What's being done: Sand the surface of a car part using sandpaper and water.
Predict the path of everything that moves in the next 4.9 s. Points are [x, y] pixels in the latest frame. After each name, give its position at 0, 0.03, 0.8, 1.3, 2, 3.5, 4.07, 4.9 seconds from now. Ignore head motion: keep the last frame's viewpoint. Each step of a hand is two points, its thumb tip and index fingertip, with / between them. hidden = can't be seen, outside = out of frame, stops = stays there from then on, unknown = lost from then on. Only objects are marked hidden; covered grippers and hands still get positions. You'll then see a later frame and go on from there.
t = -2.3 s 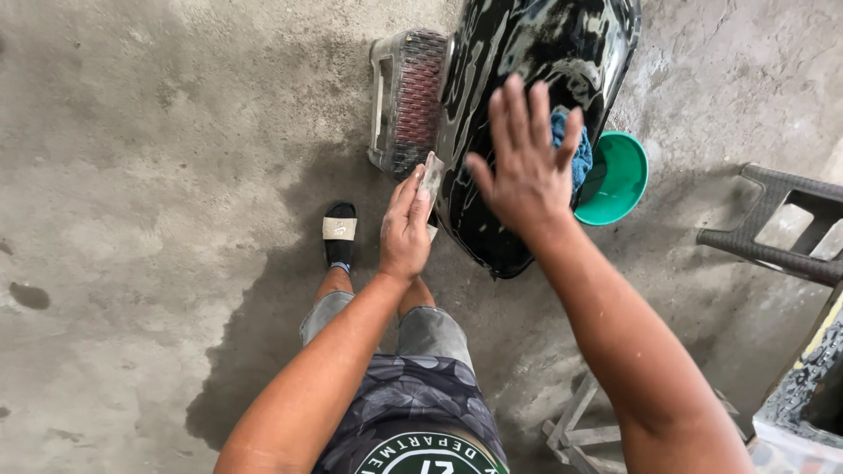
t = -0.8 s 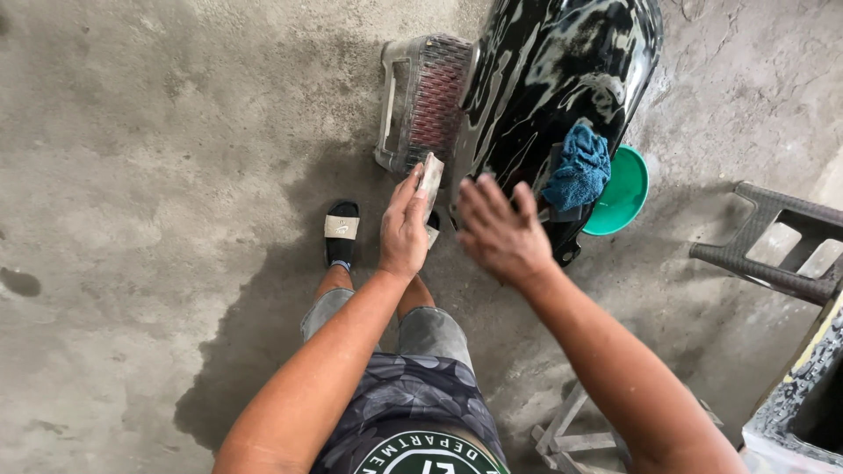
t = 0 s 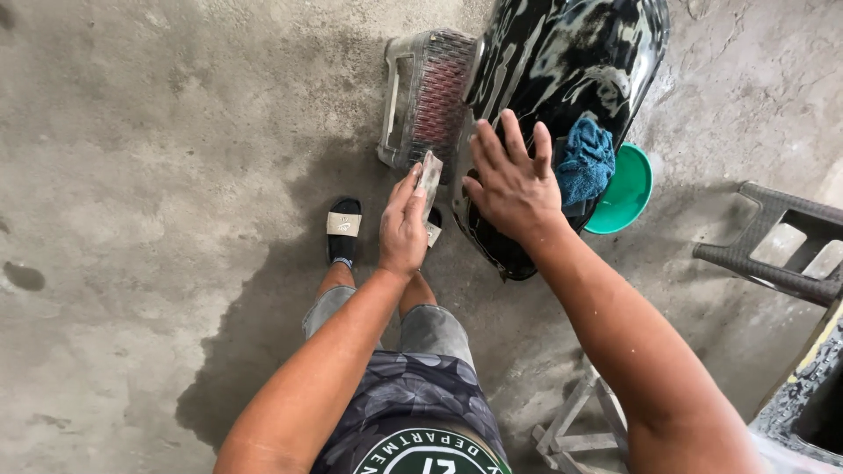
sandpaper-wrapped sanding block: [428, 180] [428, 180] [443, 182] [443, 181] [453, 178] [521, 135] [531, 117] [518, 106]
left hand: [418, 191]/[420, 167] [417, 191]/[420, 167] [431, 192]/[431, 165] [432, 192]/[434, 164] [444, 189]/[445, 158] [525, 165]/[531, 126] [529, 150]/[537, 112] [522, 143]/[526, 101]
right hand: [464, 185]/[476, 142] [464, 185]/[476, 141] [478, 222]/[489, 174] [511, 136]/[539, 77] [500, 170]/[520, 121] [552, 150]/[583, 123] stops

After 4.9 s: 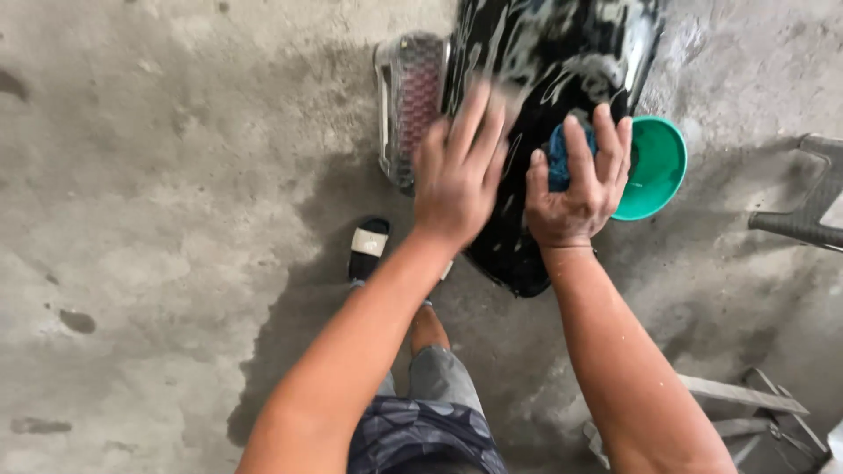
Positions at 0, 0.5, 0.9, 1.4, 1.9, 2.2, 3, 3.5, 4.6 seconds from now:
sandpaper-wrapped sanding block: [489, 108] [481, 146] [495, 116] [489, 130] [497, 135] [479, 152] [513, 115] [485, 123] [470, 118]
left hand: [500, 148]/[496, 101] [494, 179]/[491, 136] [503, 165]/[497, 119] [502, 162]/[494, 116] [509, 171]/[504, 125] [500, 175]/[493, 131] [513, 162]/[510, 115] [496, 156]/[492, 109] [497, 123]/[461, 105]

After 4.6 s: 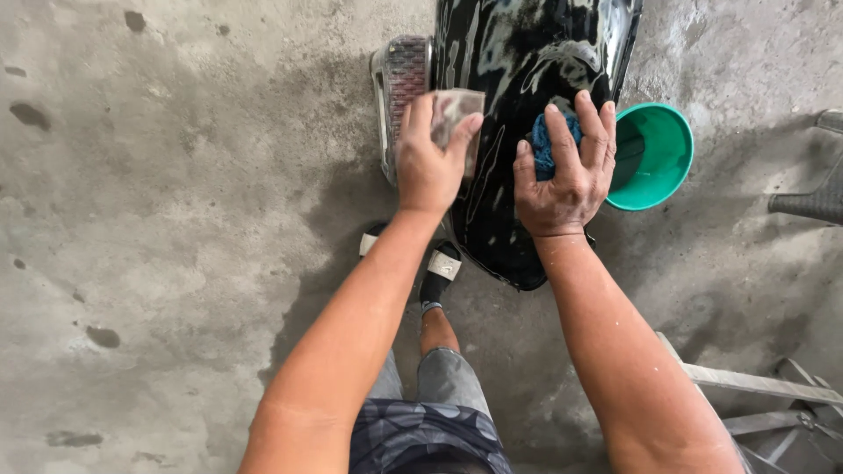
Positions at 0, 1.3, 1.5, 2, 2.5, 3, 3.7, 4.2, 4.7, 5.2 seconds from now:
sandpaper-wrapped sanding block: [456, 120] [457, 137] [464, 134] [458, 129] [476, 77] [468, 140] [473, 98] [443, 155] [461, 114] [467, 81]
left hand: [482, 122]/[446, 107] [478, 140]/[449, 126] [486, 116]/[451, 94] [477, 128]/[447, 108] [498, 90]/[461, 62] [489, 132]/[455, 95] [491, 111]/[455, 76] [468, 152]/[439, 117] [477, 127]/[446, 90] [481, 103]/[446, 63]

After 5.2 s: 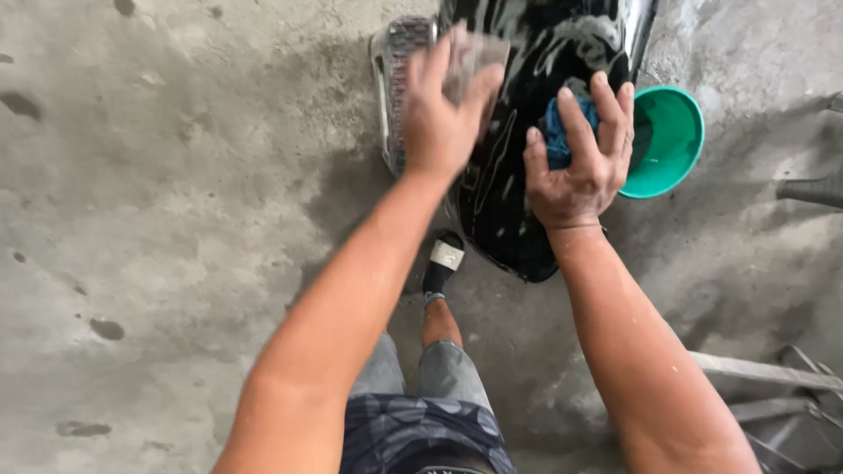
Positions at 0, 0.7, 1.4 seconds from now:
sandpaper-wrapped sanding block: [476, 67] [487, 67] [489, 121]
left hand: [491, 91]/[454, 48] [512, 89]/[472, 36] [503, 130]/[466, 81]

